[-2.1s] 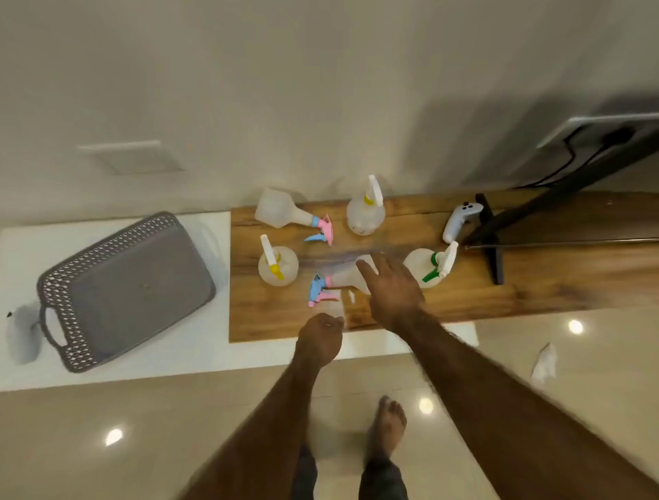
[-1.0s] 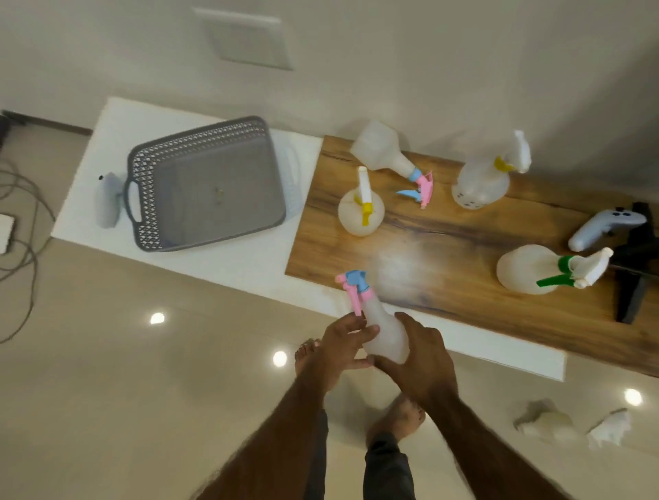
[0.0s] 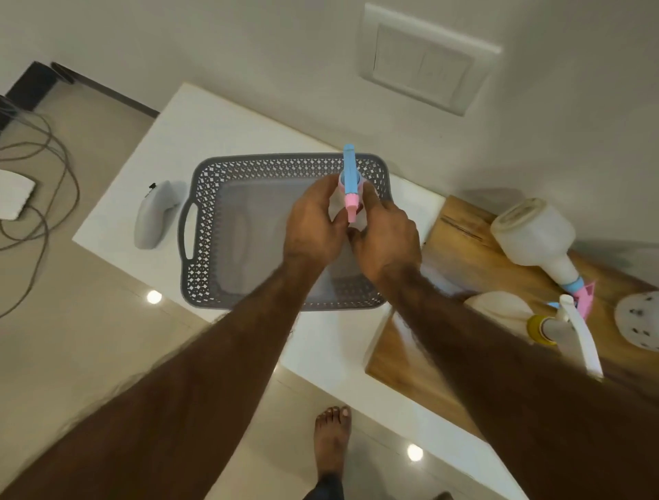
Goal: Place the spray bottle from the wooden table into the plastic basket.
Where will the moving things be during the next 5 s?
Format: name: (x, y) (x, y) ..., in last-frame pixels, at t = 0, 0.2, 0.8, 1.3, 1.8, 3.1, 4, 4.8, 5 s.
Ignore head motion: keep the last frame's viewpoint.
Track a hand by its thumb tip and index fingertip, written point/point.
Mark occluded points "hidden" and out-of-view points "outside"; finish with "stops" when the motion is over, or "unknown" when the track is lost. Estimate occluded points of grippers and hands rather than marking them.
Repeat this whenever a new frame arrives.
spray bottle with yellow nozzle and trigger: (512, 318) (512, 318) (512, 318) (512, 318) (505, 324) (346, 266) (348, 260) stops
left hand: (352, 200)/(344, 175) (356, 192)/(349, 171) (359, 271)/(344, 251) (476, 361)/(455, 311) (510, 360)/(486, 293) (362, 290)/(342, 250) (364, 304)/(326, 267) outside outside
right hand: (353, 223)/(367, 181) (353, 218)/(367, 181) (373, 285)/(377, 276) (496, 387)/(505, 383) (489, 348)/(531, 307) (346, 295)/(375, 256) (409, 318)/(428, 284) outside outside

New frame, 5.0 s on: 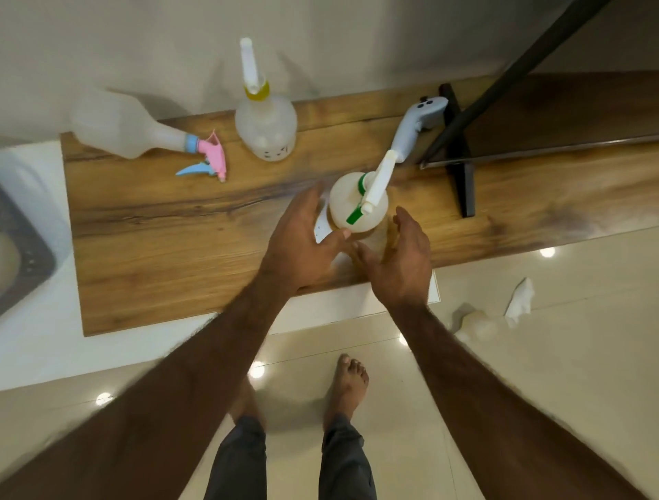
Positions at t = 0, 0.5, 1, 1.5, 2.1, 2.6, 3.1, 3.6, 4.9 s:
spray bottle with green trigger: (359, 200) (352, 202) (214, 214) (4, 304) outside outside stops
spray bottle with pink head and blue trigger: (129, 128) (129, 128) (129, 128) (129, 128) (129, 128) (129, 128) (129, 128) (129, 128) (147, 141)
left hand: (349, 235)/(330, 182) (362, 225)/(340, 178) (212, 233)/(178, 200) outside outside outside outside outside (138, 177)/(147, 115)
right hand: (351, 239)/(393, 211) (338, 228)/(379, 189) (193, 247)/(216, 194) outside outside outside outside outside (145, 187)/(156, 177)

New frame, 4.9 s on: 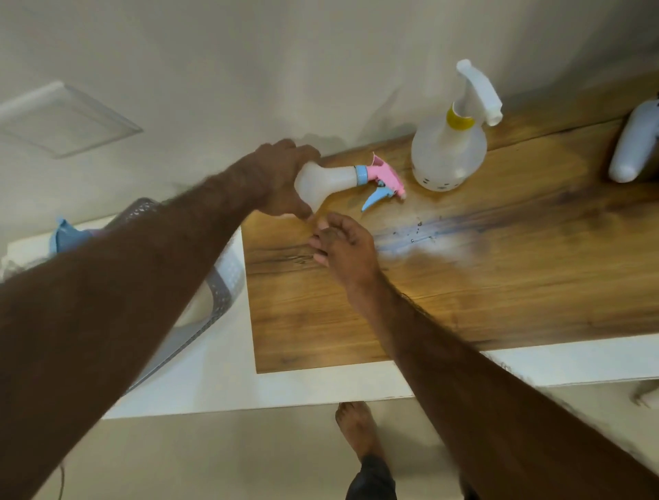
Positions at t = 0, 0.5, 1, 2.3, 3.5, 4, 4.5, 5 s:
spray bottle with pink head and blue trigger: (319, 182) (302, 237) (235, 322) (123, 328) stops
spray bottle with white head and yellow collar: (450, 147) (450, 147) (450, 147) (450, 147) (450, 147) (447, 152) (427, 201) (282, 295)
left hand: (309, 219)/(314, 156) (306, 262)/(286, 219) (239, 378)/(215, 305) (112, 348)/(97, 320) (422, 217)/(388, 175) (455, 190)/(426, 141) (426, 238)/(399, 187) (285, 323)/(251, 285)
right hand: (319, 230)/(323, 218) (315, 273)/(316, 235) (236, 380)/(242, 317) (125, 362)/(126, 322) (467, 226)/(493, 193) (448, 196)/(472, 133) (411, 241)/(439, 195) (277, 338)/(295, 276)

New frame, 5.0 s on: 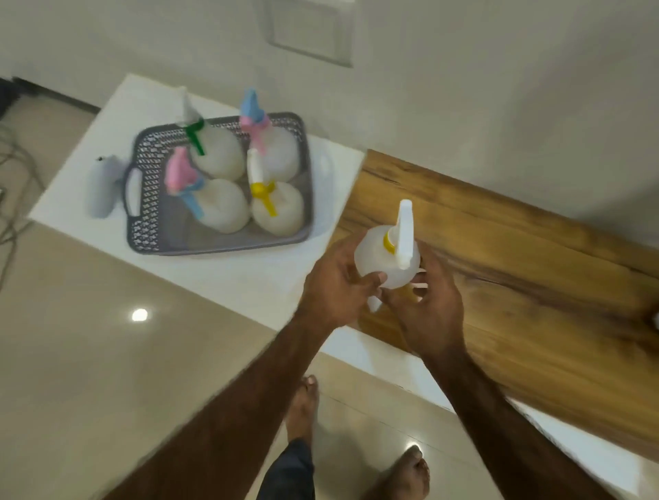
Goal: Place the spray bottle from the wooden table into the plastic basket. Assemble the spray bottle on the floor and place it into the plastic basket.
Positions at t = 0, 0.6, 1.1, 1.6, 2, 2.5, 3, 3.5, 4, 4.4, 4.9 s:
spray bottle with white head and yellow collar: (388, 255) (123, 252) (124, 153) (162, 153) (159, 158) (159, 158) hidden hidden hidden hidden hidden
translucent spray bottle body: hidden hidden hidden hidden hidden outside outside outside outside outside (534, 491)
left hand: (386, 276)/(368, 232) (128, 276)/(104, 230) (121, 172)/(114, 144) (162, 170)/(158, 156) (143, 178)/(141, 163) (230, 278)/(232, 267) outside outside outside (537, 495)/outside outside/(547, 484)
right hand: (375, 283)/(411, 247) (108, 294)/(140, 230) (124, 181)/(155, 141) (153, 176)/(179, 149) (144, 200)/(164, 169) (248, 285)/(255, 271) outside outside outside outside outside

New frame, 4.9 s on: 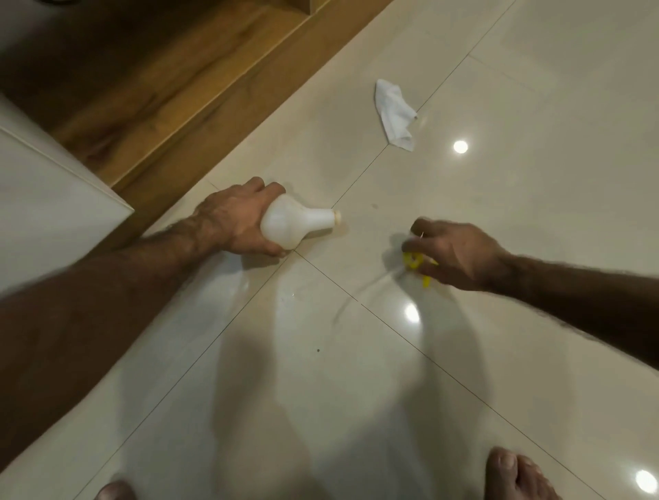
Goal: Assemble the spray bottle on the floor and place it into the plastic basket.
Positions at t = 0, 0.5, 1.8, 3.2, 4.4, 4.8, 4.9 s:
translucent spray bottle body: (291, 221) (290, 213) (328, 197) (327, 221) (323, 211) (324, 210) (320, 223)
yellow spray head with blue nozzle and tube: (417, 262) (445, 230) (424, 209) (423, 231) (421, 221) (423, 223) (422, 227)
left hand: (285, 260)/(280, 197) (289, 254)/(279, 192) (332, 172)/(320, 183) (308, 169)/(327, 223) (298, 152)/(327, 199) (307, 155)/(337, 188) (301, 151)/(321, 213)
right hand: (417, 260)/(412, 246) (423, 230)/(433, 219) (392, 211)/(395, 201) (390, 236)/(394, 231) (388, 226)/(395, 222) (390, 227)/(395, 221) (388, 232)/(395, 227)

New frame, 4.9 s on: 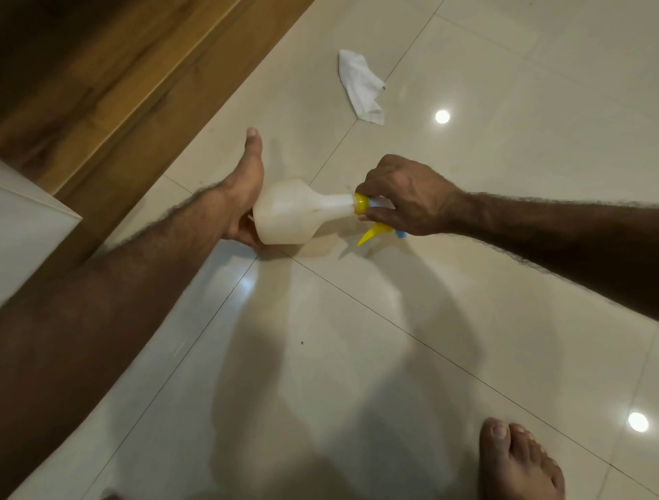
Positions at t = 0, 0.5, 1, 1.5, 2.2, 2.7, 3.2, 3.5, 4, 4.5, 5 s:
translucent spray bottle body: (291, 211) (295, 197) (292, 201) (292, 200) (297, 184) (312, 203) (313, 192) (310, 196) outside hidden hidden
yellow spray head with blue nozzle and tube: (376, 208) (378, 203) (375, 208) (375, 208) (377, 200) (386, 206) (345, 106) (335, 105) outside hidden hidden
left hand: (258, 135)/(291, 201) (254, 121)/(291, 181) (253, 124)/(291, 184) (262, 126)/(289, 183) (282, 138)/(297, 162) (306, 234)/(308, 177) (322, 205)/(315, 190) (309, 216)/(305, 190) unknown
right hand: (361, 214)/(369, 207) (365, 209)/(370, 203) (361, 212)/(366, 204) (361, 214)/(369, 207) (361, 203)/(370, 199) (371, 208)/(375, 199) (365, 188)/(354, 184) (323, 224)/(318, 173) unknown

